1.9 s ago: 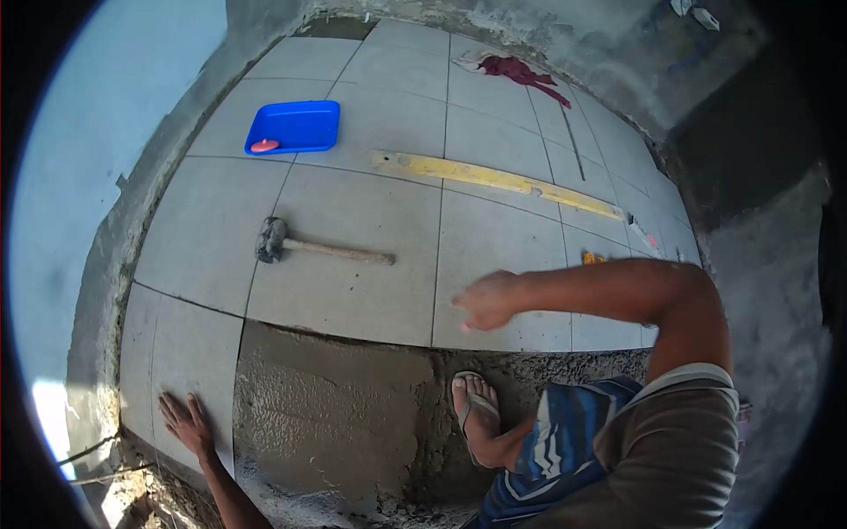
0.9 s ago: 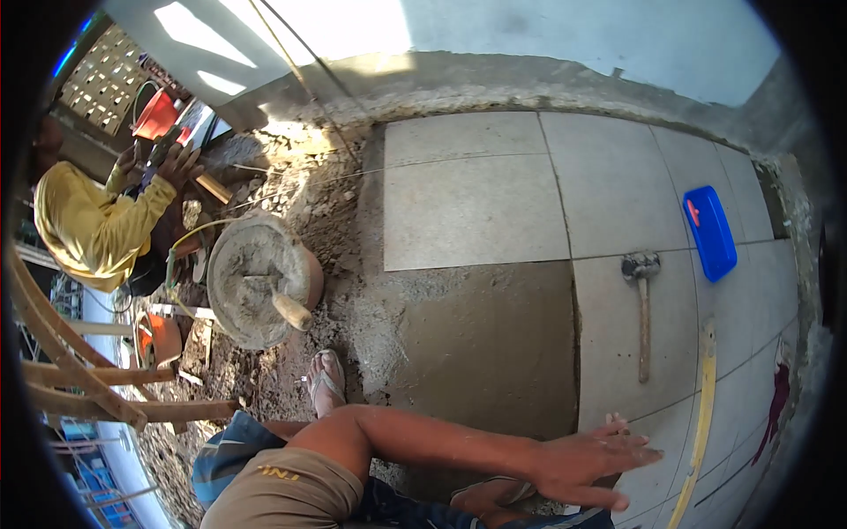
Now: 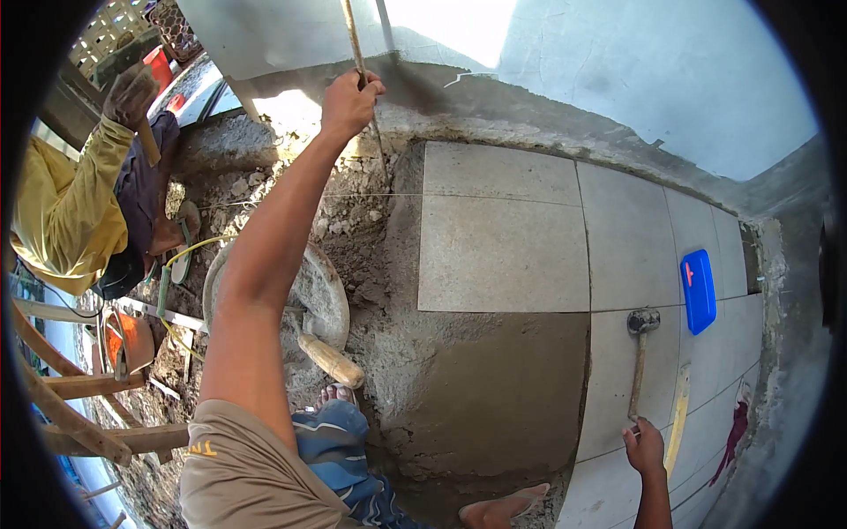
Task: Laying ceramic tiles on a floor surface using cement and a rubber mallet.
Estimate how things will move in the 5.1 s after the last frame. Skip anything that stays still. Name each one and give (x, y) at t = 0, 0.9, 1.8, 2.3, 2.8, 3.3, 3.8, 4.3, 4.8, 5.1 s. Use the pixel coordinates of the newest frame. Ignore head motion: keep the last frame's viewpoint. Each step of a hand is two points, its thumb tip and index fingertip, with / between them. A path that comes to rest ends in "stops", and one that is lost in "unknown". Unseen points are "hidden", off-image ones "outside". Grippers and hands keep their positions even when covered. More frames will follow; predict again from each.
rubber mallet with wooden handle: (641, 352) (641, 352) (643, 351) (641, 346) (648, 331) (638, 287) (569, 283) (596, 282) (651, 377) (646, 390)
long rusty metal rod: (360, 69) (416, 50) (423, 68) (429, 63) (433, 52) (443, 40) (460, 32) (472, 32) (447, 50) (447, 50)
left hand: (377, 79)/(374, 82) (434, 43)/(426, 42) (438, 61)/(422, 62) (433, 60)/(422, 58) (438, 61)/(432, 60) (425, 121)/(433, 72) (417, 140)/(418, 134) (469, 46)/(447, 42) (209, 196)/(210, 159) (227, 422)/(228, 431)
right hand: (625, 435)/(632, 423) (595, 445)/(604, 432) (629, 407)/(648, 397) (625, 399)/(636, 391) (629, 364)/(623, 376) (615, 346)/(610, 359) (550, 345)/(550, 359) (579, 345)/(576, 340) (637, 404)/(647, 399) (641, 384)/(649, 383)

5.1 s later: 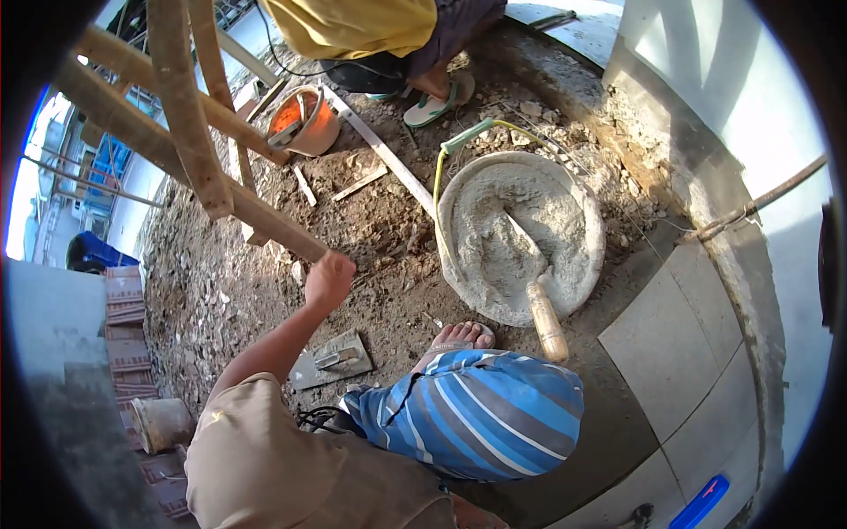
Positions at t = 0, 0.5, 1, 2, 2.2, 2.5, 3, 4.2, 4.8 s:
left hand: (355, 269)/(343, 273) (363, 334)/(347, 331) (470, 195)/(469, 178) (432, 113)/(453, 114) (555, 122)/(573, 132) (711, 243)/(714, 259) (662, 284)/(671, 227) (572, 460)/(610, 418) (576, 428)/(614, 395)
right hand: (614, 523)/(617, 528) (681, 471)/(686, 472) (658, 431)/(666, 426) (639, 438)/(644, 436) (601, 424)/(609, 418) (580, 503)/(584, 506) (524, 519)/(539, 510) (578, 511)/(587, 501) (565, 503)/(578, 495)

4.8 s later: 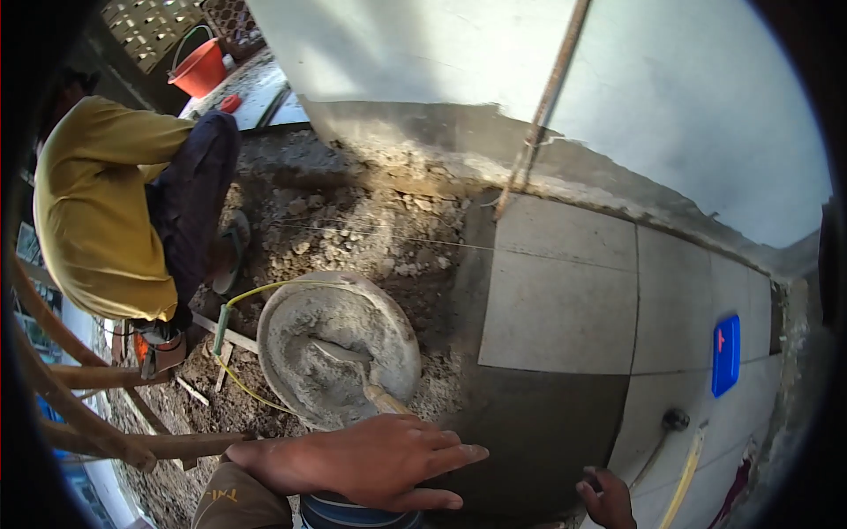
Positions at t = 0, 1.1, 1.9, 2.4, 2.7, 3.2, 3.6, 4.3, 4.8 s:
long rusty metal rod: (543, 108) (537, 106) (537, 105) (549, 117) (551, 118) (561, 97) (556, 103) (557, 116) (572, 107)
left hand: (456, 506)/(487, 449) (536, 123)/(524, 113) (540, 133)/(523, 124) (543, 136)/(532, 129) (545, 137)/(535, 129) (547, 136)/(535, 128) (544, 132)/(529, 125) (548, 134)/(536, 128) (562, 139)/(547, 129)
right hand: (580, 487)/(588, 470) (588, 514)/(601, 495) (586, 515)/(601, 495) (585, 516)/(599, 495) (585, 516)/(599, 495) (586, 510)/(600, 486) (574, 513)/(587, 489) stops

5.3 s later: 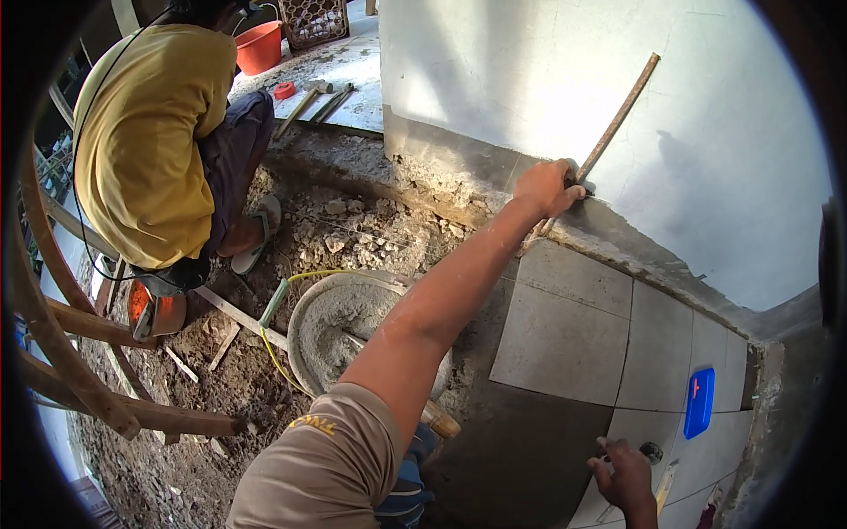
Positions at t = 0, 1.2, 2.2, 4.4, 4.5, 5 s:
long rusty metal rod: (598, 149) (502, 108) (502, 108) (580, 179) (582, 180) (592, 165)
steel sledge hammer with bamboo handle: (302, 106) (308, 108) (331, 132) (681, 144) (694, 129) (722, 92)
left hand: (583, 193)/(567, 178) (302, 142)/(287, 150) (274, 213)/(281, 235) (607, 144)/(596, 129) (610, 145)/(599, 131) (607, 153)/(588, 140)
right hand: (592, 464)/(603, 441) (477, 69)/(475, 12) (456, 183)/(450, 184) (671, 142)/(667, 150) (693, 131)/(689, 149) (726, 79)/(731, 108)

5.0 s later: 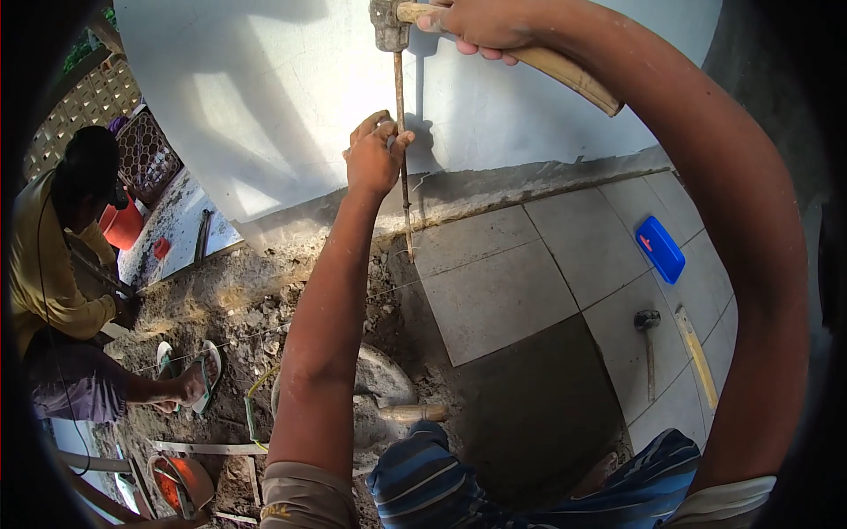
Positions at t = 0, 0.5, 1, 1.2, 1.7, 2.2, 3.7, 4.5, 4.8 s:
long rusty metal rod: (404, 156) (409, 158) (416, 153) (399, 160) (401, 167) (403, 167) (408, 176) (405, 186) (408, 195)
steel sledge hammer with bamboo handle: (447, 21) (442, 37) (506, 23) (466, 23) (450, 51) (450, 45) (482, 25) (438, 71) (445, 84)
left hand: (410, 137)/(392, 137) (418, 150)/(404, 144) (423, 143)/(412, 140) (401, 150)/(392, 146) (404, 154)/(393, 151) (408, 158)/(400, 154) (412, 174)/(402, 168) (411, 190)/(400, 184) (414, 196)/(402, 191)
right hand: (425, 16)/(456, 30) (435, 45)/(452, 55) outside (453, 20)/(466, 38) (427, 54)/(455, 63) (411, 22)/(435, 17) (444, 15)/(456, 20) (420, 70)/(430, 70) (428, 94)/(436, 87)

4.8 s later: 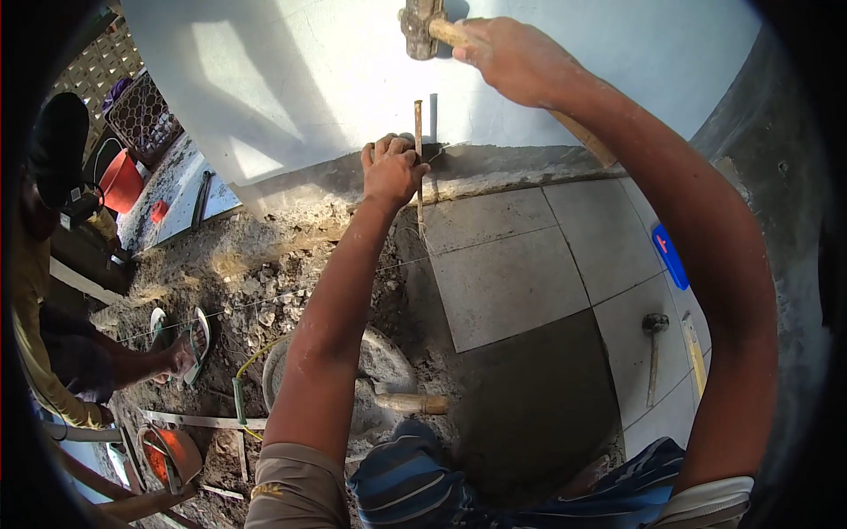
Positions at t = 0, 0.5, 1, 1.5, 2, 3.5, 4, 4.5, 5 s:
steel sledge hammer with bamboo handle: (474, 49) (476, 46) (477, 56) (463, 91) (450, 89) (505, 386) (498, 347) (279, 269) (235, 243)
left hand: (426, 170)/(413, 163) (425, 172)/(413, 165) (423, 175)/(410, 169) (425, 175)/(413, 169) (422, 178)/(412, 170) (417, 231)/(412, 227) (418, 264)/(402, 247) (233, 433)/(223, 404) (260, 454)/(252, 448)
right hand: (455, 57)/(463, 52) (458, 48)/(467, 41) (470, 62)/(477, 51) (460, 92)/(467, 74) (445, 51)/(460, 43) (494, 390)/(493, 387) (486, 354)/(485, 351) (280, 282)/(288, 278) (267, 240)/(248, 234)

